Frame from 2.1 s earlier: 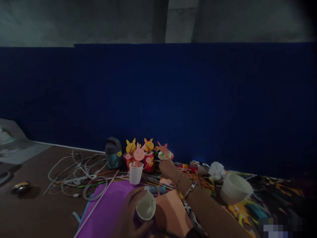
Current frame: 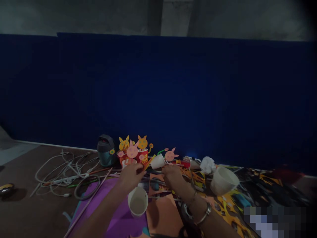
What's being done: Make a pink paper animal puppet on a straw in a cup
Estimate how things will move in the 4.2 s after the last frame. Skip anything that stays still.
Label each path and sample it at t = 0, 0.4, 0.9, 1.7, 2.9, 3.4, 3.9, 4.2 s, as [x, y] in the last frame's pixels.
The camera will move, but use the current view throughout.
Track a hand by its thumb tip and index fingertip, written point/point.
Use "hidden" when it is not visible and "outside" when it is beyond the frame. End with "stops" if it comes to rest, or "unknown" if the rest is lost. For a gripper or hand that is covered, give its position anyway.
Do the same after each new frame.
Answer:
bunch of red, white and purple straws: hidden hidden hidden hidden [140, 164] [137, 163] [164, 160] [152, 175]
left hand: [144, 171]/[142, 175] [144, 173]/[143, 176] [144, 173]/[142, 177] [141, 172]/[143, 173] [138, 154]/[139, 154] [137, 155]/[138, 154] [143, 157]/[143, 161] [147, 160]/[148, 163]
right hand: [165, 174]/[164, 175] [157, 174]/[158, 168] [162, 172]/[160, 173] [168, 170]/[166, 168] [165, 166]/[162, 166] [163, 175]/[159, 174] [162, 159]/[157, 159] [151, 177]/[153, 187]

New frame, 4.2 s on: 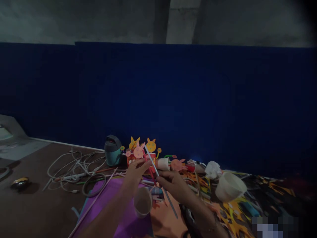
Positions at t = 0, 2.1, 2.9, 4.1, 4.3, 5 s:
bunch of red, white and purple straws: [158, 176] [154, 184] [171, 188] [172, 189] [173, 191] [177, 195]
left hand: [153, 160]/[154, 164] [149, 158]/[149, 160] [173, 173]/[168, 180] [173, 170]/[169, 176] [175, 174]/[169, 182] [187, 190]/[181, 197]
right hand: [157, 178]/[158, 187] [168, 169]/[165, 169] [177, 177]/[177, 170] [176, 175]/[176, 184] [174, 184]/[178, 195] [181, 172]/[176, 167]

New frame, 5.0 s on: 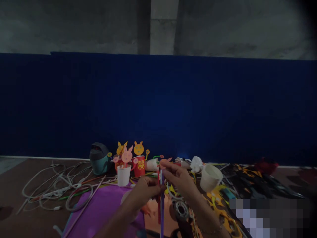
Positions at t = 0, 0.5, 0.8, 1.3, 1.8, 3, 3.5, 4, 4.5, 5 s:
bunch of red, white and purple straws: [161, 192] [162, 193] [163, 195] [162, 195] [162, 193] [161, 197] [157, 190] [154, 190] [156, 184] [154, 184]
roll of clear tape: [181, 210] [181, 210] [181, 210] [181, 210] [181, 210] [181, 210] [181, 210] [178, 205] [166, 177] [167, 175]
left hand: [168, 186]/[165, 193] [170, 191]/[164, 198] [169, 189]/[165, 201] [169, 185]/[170, 191] [170, 185]/[172, 186] [170, 181]/[173, 188] [163, 176]/[164, 182] [160, 175]/[163, 179] [161, 174]/[162, 176] [157, 172]/[159, 178]
right hand: [163, 170]/[160, 166] [161, 176]/[159, 172] [161, 174]/[159, 172] [161, 171]/[162, 170] [163, 168]/[163, 167] [162, 171]/[162, 176] [175, 154]/[170, 158] [176, 203]/[180, 208] [169, 181]/[162, 182] [174, 171]/[165, 173]

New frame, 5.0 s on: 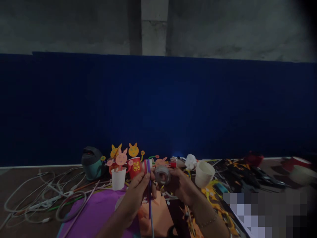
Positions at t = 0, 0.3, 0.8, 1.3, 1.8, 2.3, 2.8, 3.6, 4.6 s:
bunch of red, white and purple straws: [149, 185] [153, 178] [150, 179] [153, 178] [166, 193] [164, 191] [169, 200] [167, 196] [169, 200]
roll of clear tape: [162, 175] [164, 178] [164, 178] [165, 176] [166, 183] [166, 177] [168, 184] [165, 180] [166, 185]
left hand: [151, 173]/[154, 178] [156, 180]/[158, 190] [155, 177]/[157, 189] [157, 180]/[160, 192] [159, 197]/[169, 189] [155, 194]/[165, 187] [147, 205]/[162, 196] [146, 199]/[161, 190] [152, 200]/[166, 190]
right hand: [169, 171]/[160, 173] [166, 178]/[160, 183] [168, 173]/[158, 177] [170, 172]/[163, 176] [165, 184]/[167, 186] [171, 176]/[168, 175] [169, 187]/[168, 188] [169, 181]/[165, 183] [168, 187]/[169, 191]

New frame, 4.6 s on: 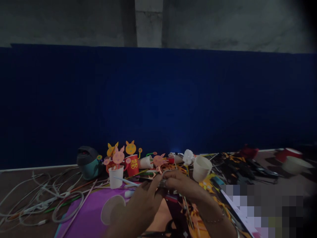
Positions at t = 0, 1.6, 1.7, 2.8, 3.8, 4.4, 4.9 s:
bunch of red, white and purple straws: [167, 197] [165, 196] [165, 196] [163, 203] [159, 198] [147, 179] [144, 180]
roll of clear tape: [163, 183] [164, 182] [164, 182] [165, 193] [160, 194] [156, 182] [158, 180]
left hand: [150, 198]/[164, 187] [149, 196]/[159, 192] [149, 196]/[159, 192] [154, 207]/[166, 207] [151, 205]/[161, 202] [148, 182]/[155, 186] unknown
right hand: [166, 184]/[166, 188] [167, 181]/[166, 186] [167, 181]/[166, 185] [166, 186]/[164, 183] [166, 184]/[167, 190] [168, 171]/[162, 171] [159, 185]/[158, 184]

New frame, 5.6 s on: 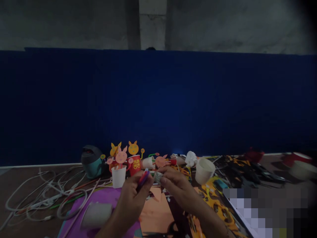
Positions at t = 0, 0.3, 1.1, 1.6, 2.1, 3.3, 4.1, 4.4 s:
bunch of red, white and purple straws: [143, 180] [139, 177] [144, 175] [143, 174] [147, 172] [154, 181] [124, 203] [162, 187]
roll of clear tape: [159, 178] [161, 176] [165, 182] [168, 187] hidden hidden hidden [173, 200]
left hand: [154, 176]/[152, 186] [152, 175]/[149, 183] [156, 176]/[154, 181] [156, 173]/[153, 178] [153, 170]/[153, 175] [164, 177]/[164, 185] [161, 186]/[165, 182] [161, 191]/[166, 193]
right hand: [161, 178]/[160, 190] [161, 180]/[162, 187] [169, 188]/[159, 182] [165, 179]/[162, 181] unknown

